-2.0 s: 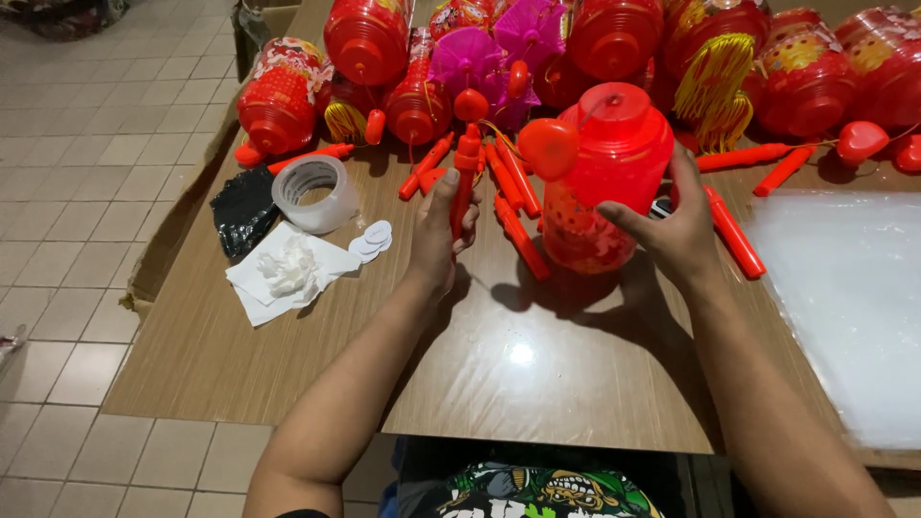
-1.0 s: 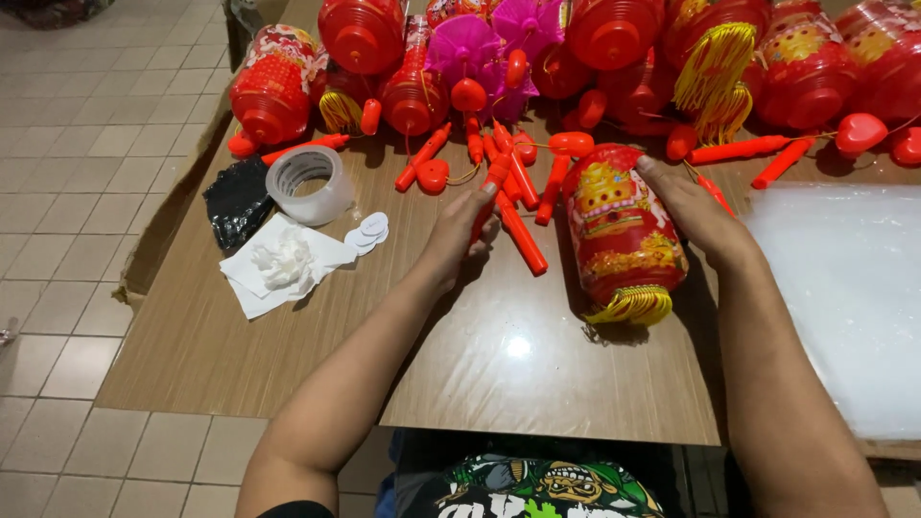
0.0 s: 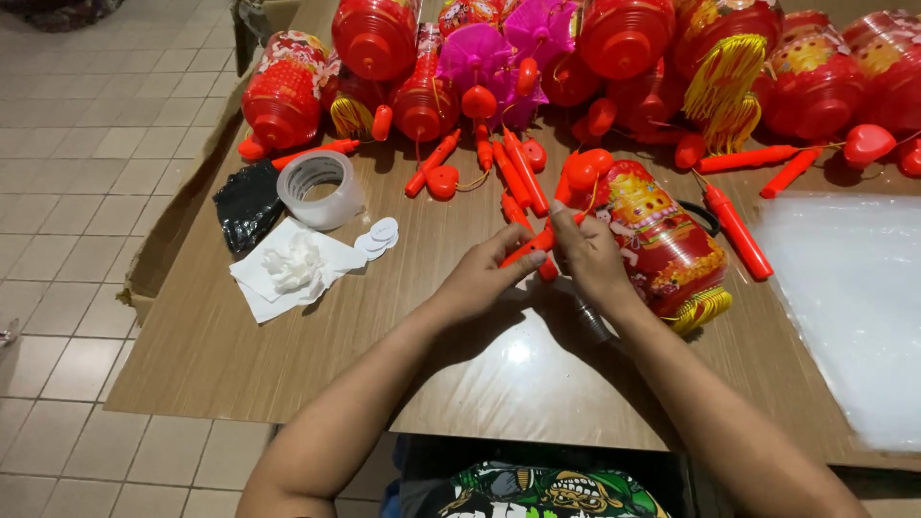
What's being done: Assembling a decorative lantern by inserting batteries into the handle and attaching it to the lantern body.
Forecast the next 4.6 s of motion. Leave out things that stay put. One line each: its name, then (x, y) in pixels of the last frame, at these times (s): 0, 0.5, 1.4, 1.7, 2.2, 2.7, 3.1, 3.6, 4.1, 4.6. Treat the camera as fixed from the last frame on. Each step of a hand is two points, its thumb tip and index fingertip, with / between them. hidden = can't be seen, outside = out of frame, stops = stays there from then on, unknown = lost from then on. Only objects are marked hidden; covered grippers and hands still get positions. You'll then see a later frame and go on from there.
red tubular lantern handle: (528, 250) (536, 260) (537, 259) (538, 258) (533, 264) (522, 285) (531, 264) (535, 267) (511, 295) (512, 293)
left hand: (550, 255)/(545, 251) (562, 274)/(550, 229) (551, 276)/(541, 243) (556, 274)/(560, 274) (557, 280)/(543, 247) (551, 265)/(562, 270) (550, 268)/(546, 252) (565, 282)/(553, 260) (539, 262)/(556, 266) (545, 257)/(562, 266)
right hand: (555, 206)/(548, 249) (556, 214)/(558, 256) (547, 219)/(547, 258) (551, 220)/(557, 265) (551, 218)/(553, 260) (550, 217)/(550, 268) (552, 222)/(554, 266) (544, 222)/(556, 266) (540, 226)/(540, 267) (535, 220)/(530, 258)

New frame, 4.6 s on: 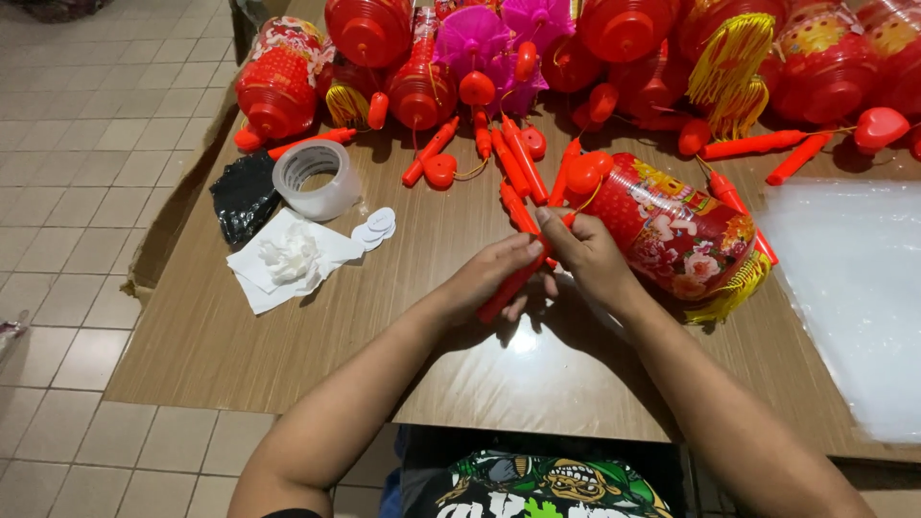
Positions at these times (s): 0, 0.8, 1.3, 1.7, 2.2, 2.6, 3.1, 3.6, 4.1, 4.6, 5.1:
red tubular lantern handle: (511, 283) (507, 281) (531, 260) (533, 252) (482, 236) (493, 228) (519, 223) (522, 216) (547, 190) (546, 177) (541, 163)
small red handle cap: (566, 220) (568, 219) (572, 220) (572, 220) (543, 242) (535, 256) (531, 275) stops
left hand: (545, 246)/(562, 256) (538, 247)/(550, 256) (559, 270)/(547, 242) (554, 262)/(559, 256) (479, 195)/(503, 194) (497, 197)/(503, 185) (512, 212)/(504, 192) (437, 194)/(518, 198) (448, 198)/(522, 210) (449, 200)/(515, 211) (482, 204)/(514, 213)
right hand: (535, 208)/(530, 248) (532, 206)/(538, 258) (545, 209)/(551, 255) (546, 212)/(553, 256) (516, 249)/(539, 273) (515, 263)/(548, 274) (518, 245)/(523, 213) (548, 224)/(528, 200) (570, 196)/(551, 177) (572, 184)/(557, 159) (570, 168)/(537, 159)

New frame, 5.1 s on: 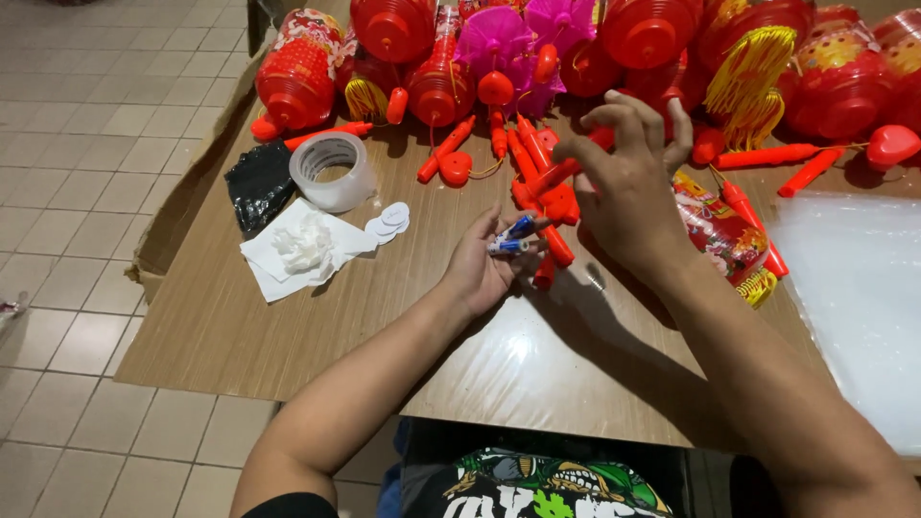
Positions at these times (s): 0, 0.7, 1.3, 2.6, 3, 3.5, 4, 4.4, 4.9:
red tubular lantern handle: (567, 165) (505, 222) (517, 208) stops
blue and silver AA battery: (508, 246) (470, 239) (502, 275) (532, 249) (539, 260) (540, 260) (629, 208) (816, 158) (775, 179)
blue and silver AA battery: (518, 226) (467, 201) (537, 232) (768, 169) stops
left hand: (500, 204)/(532, 214) (456, 183)/(477, 201) (519, 207)/(534, 226) (548, 244)/(533, 222) (559, 253)/(548, 230) (565, 271)/(544, 222) (558, 243)/(546, 219) (547, 227)/(554, 225) (530, 213)/(540, 213)
right hand: (594, 172)/(563, 161) (497, 235)/(522, 229) (534, 238)/(538, 227) (750, 180)/(769, 156) (776, 170)/(800, 142) (578, 273)/(570, 230) (641, 237)/(615, 202) (793, 165)/(817, 155) (759, 187)/(773, 178)

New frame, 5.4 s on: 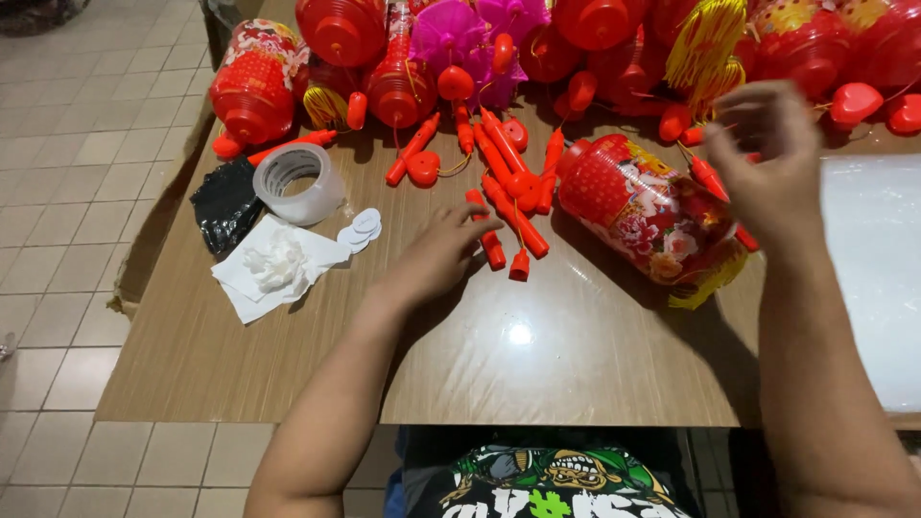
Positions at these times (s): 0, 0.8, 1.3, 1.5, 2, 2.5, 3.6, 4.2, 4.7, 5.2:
red tubular lantern handle: (486, 230) (473, 215) (498, 214) (499, 215) (501, 226) (505, 219) (510, 222) (504, 235) (502, 240) (510, 232)
small red handle cap: (520, 268) (521, 244) (538, 222) (538, 223) (538, 230) (545, 220) (547, 223) (543, 234) stops
left hand: (483, 255)/(501, 226) (472, 231)/(474, 203) (470, 264)/(496, 204) (466, 266)/(496, 207) (457, 251)/(494, 218) (488, 233)/(501, 213) (494, 263)/(501, 216) (480, 240)/(481, 247) (482, 237)/(489, 243) (495, 232)/(497, 232)
right hand: (708, 130)/(724, 108) (528, 256)/(513, 229) (534, 239)/(530, 207) (535, 238)/(531, 209) (536, 245)/(530, 216) (542, 237)/(534, 211) (544, 239)/(535, 210) (542, 249)/(536, 222) (548, 252)/(539, 226) (545, 248)/(540, 218)

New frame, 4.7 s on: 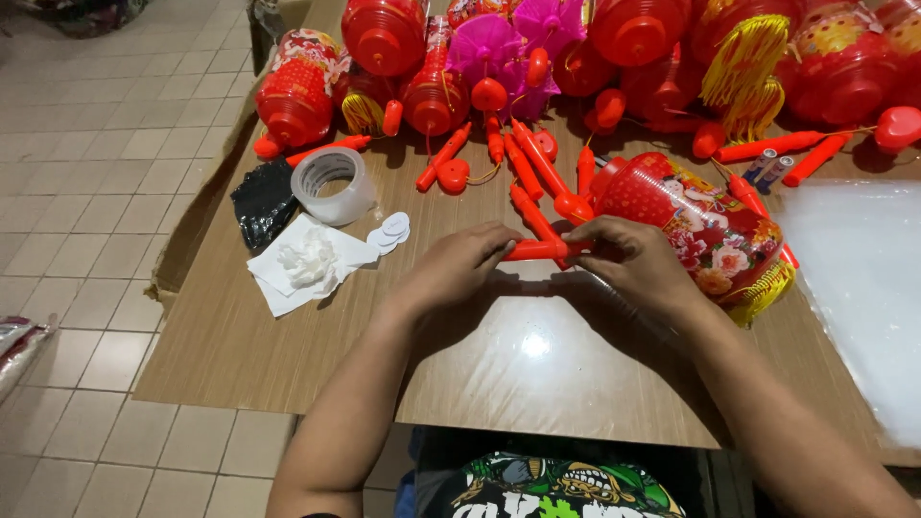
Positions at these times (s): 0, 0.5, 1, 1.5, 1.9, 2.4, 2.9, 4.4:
red tubular lantern handle: (528, 250) (536, 243) (533, 245) (530, 250) (537, 243) (536, 239) (536, 246) (522, 224)
small red handle cap: (567, 249) (570, 245) (571, 243) (570, 251) (572, 248) (577, 242) (570, 252) (585, 232)
left hand: (508, 247)/(515, 253) (521, 242)/(523, 242) (516, 238)/(528, 236) (514, 241)/(522, 244) (521, 246)/(528, 234) (529, 252)/(534, 218) (531, 255)/(526, 240) (499, 224)/(495, 218)
right hand: (573, 264)/(565, 239) (570, 260)/(567, 231) (573, 262)/(570, 232) (568, 266)/(563, 236) (567, 263)/(561, 236) (568, 261)/(567, 227) (559, 267)/(557, 236) (575, 251)/(576, 219)

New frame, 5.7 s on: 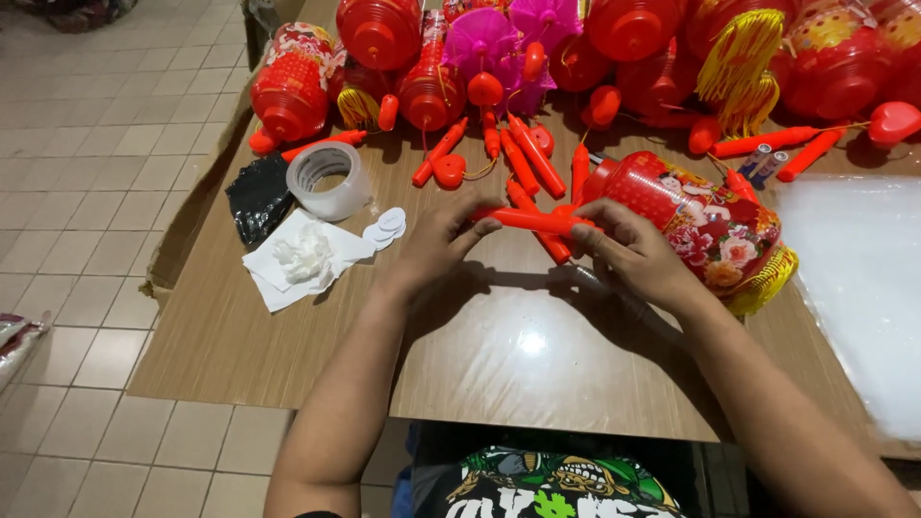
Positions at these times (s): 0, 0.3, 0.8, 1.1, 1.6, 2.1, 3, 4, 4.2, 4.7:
red tubular lantern handle: (524, 219) (520, 214) (527, 295) (545, 304) (554, 306) (557, 307) (553, 283) (551, 276) (556, 259) (543, 264)
small red handle cap: (578, 226) (581, 220) (551, 252) (547, 251) (542, 254) (542, 244) (543, 227) (538, 232) (544, 213) (557, 242)
crumpled white tissue: (304, 255) (304, 255) (304, 255) (298, 256) (269, 190) (555, 238) (525, 233) (523, 234) (522, 230) (542, 259)
left hand: (499, 224)/(503, 203) (498, 211)/(501, 195) (530, 323)/(506, 304) (336, 233)/(320, 218) (271, 193)/(267, 179) (557, 243)/(572, 230) (519, 213)/(539, 212) (530, 211)/(540, 221) (537, 209)/(543, 213) (565, 273)/(553, 258)
right hand: (580, 228)/(569, 218) (580, 223)/(585, 196) (534, 257)/(512, 279) (536, 266)/(522, 291) (526, 272)/(518, 286) (532, 297)/(529, 281) (539, 262)/(524, 258) (524, 283)/(531, 291) (528, 277)/(537, 275) (573, 238)/(567, 251)

